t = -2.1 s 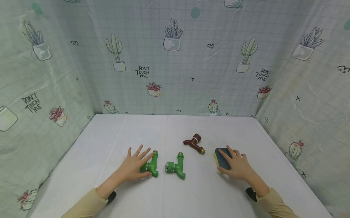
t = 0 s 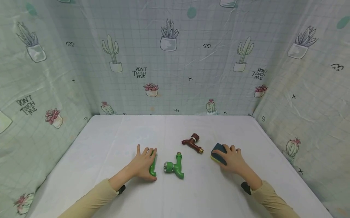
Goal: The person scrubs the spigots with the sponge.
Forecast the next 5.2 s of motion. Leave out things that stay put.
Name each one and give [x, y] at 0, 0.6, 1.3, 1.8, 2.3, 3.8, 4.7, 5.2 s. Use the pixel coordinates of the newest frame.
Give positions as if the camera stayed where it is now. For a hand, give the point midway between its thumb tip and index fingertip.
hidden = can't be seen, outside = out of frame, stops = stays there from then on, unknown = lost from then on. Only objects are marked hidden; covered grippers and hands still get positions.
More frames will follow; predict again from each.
green spigot: [153, 167] [149, 167] [157, 151] [161, 151] [166, 153] [172, 160] [175, 161] [173, 158]
blue and yellow sponge: [219, 154] [220, 155] [220, 156] [211, 155] [198, 155] [188, 158] [193, 153] [191, 154]
left hand: [156, 164] [153, 160] [156, 149] [156, 145] [160, 147] [174, 158] [174, 155] [175, 154]
right hand: [216, 158] [219, 157] [218, 156] [208, 155] [195, 157] [185, 161] [189, 158] [187, 159]

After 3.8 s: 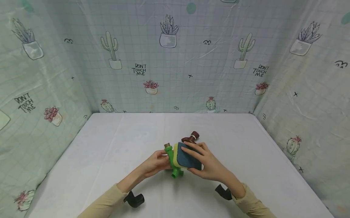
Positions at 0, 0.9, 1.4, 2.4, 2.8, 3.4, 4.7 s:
green spigot: [172, 159] [175, 159] [172, 157] [177, 159] [176, 155] [174, 145] [173, 147]
left hand: [174, 156] [173, 153] [174, 152] [172, 156] [172, 145] [167, 141] [166, 142]

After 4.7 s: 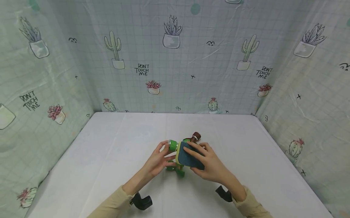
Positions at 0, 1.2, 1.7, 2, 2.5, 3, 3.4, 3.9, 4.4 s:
green spigot: [175, 147] [178, 151] [176, 147] [175, 149] [184, 166] [176, 147] [177, 150] [180, 150] [176, 146]
blue and yellow sponge: [190, 156] [194, 150] [191, 154] [189, 156] [187, 150] [192, 156] [193, 150] [195, 146] [192, 149]
left hand: [168, 143] [170, 147] [170, 143] [171, 146] [176, 148] [170, 143] [172, 145] [170, 145] [170, 143]
right hand: [186, 160] [190, 154] [187, 160] [185, 160] [183, 155] [187, 160] [189, 154] [192, 149] [190, 154]

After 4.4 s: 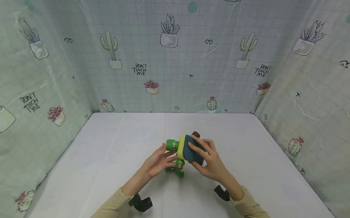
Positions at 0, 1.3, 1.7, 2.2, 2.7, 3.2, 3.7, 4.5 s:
green spigot: [175, 146] [180, 156] [180, 150] [179, 147] [179, 146] [179, 150] [182, 160] [185, 162]
blue and yellow sponge: [191, 150] [197, 150] [199, 148] [197, 150] [192, 157] [194, 155] [197, 155] [199, 149]
left hand: [169, 143] [174, 152] [173, 150] [174, 147] [174, 149] [175, 151] [176, 158] [176, 159]
right hand: [189, 154] [193, 155] [196, 151] [192, 153] [186, 160] [189, 158] [192, 158] [195, 152]

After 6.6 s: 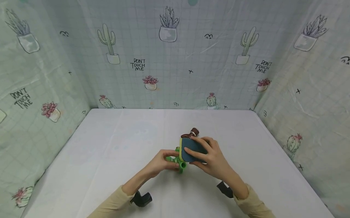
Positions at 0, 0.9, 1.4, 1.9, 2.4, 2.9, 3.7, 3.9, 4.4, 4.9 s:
green spigot: [180, 162] [182, 162] [180, 159] [180, 157] [181, 153] [180, 153] [180, 155] [180, 155] [179, 154] [179, 152]
blue and yellow sponge: [193, 150] [198, 149] [198, 154] [198, 153] [198, 152] [197, 152] [191, 144] [190, 141] [193, 142] [197, 138]
left hand: [180, 162] [180, 162] [178, 157] [172, 154] [171, 151] [174, 150] [177, 155] [178, 154] [178, 154] [176, 151]
right hand: [187, 158] [191, 157] [191, 161] [191, 159] [191, 158] [190, 159] [185, 149] [183, 146] [186, 147] [190, 141]

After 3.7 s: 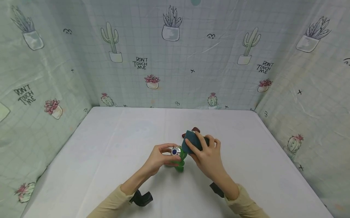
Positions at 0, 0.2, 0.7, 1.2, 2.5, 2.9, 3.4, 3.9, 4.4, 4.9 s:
green spigot: [181, 154] [181, 154] [181, 152] [181, 150] [179, 153] [177, 151] [179, 152] [184, 156] [181, 153] [178, 147]
blue and yellow sponge: [192, 142] [192, 140] [194, 141] [199, 137] [202, 144] [195, 149] [197, 148] [200, 142] [201, 143] [203, 146]
left hand: [179, 153] [179, 153] [180, 152] [177, 149] [171, 142] [171, 142] [175, 149] [180, 153] [177, 151] [172, 145]
right hand: [187, 148] [185, 145] [188, 145] [192, 140] [194, 147] [188, 153] [189, 152] [192, 146] [194, 147] [196, 151]

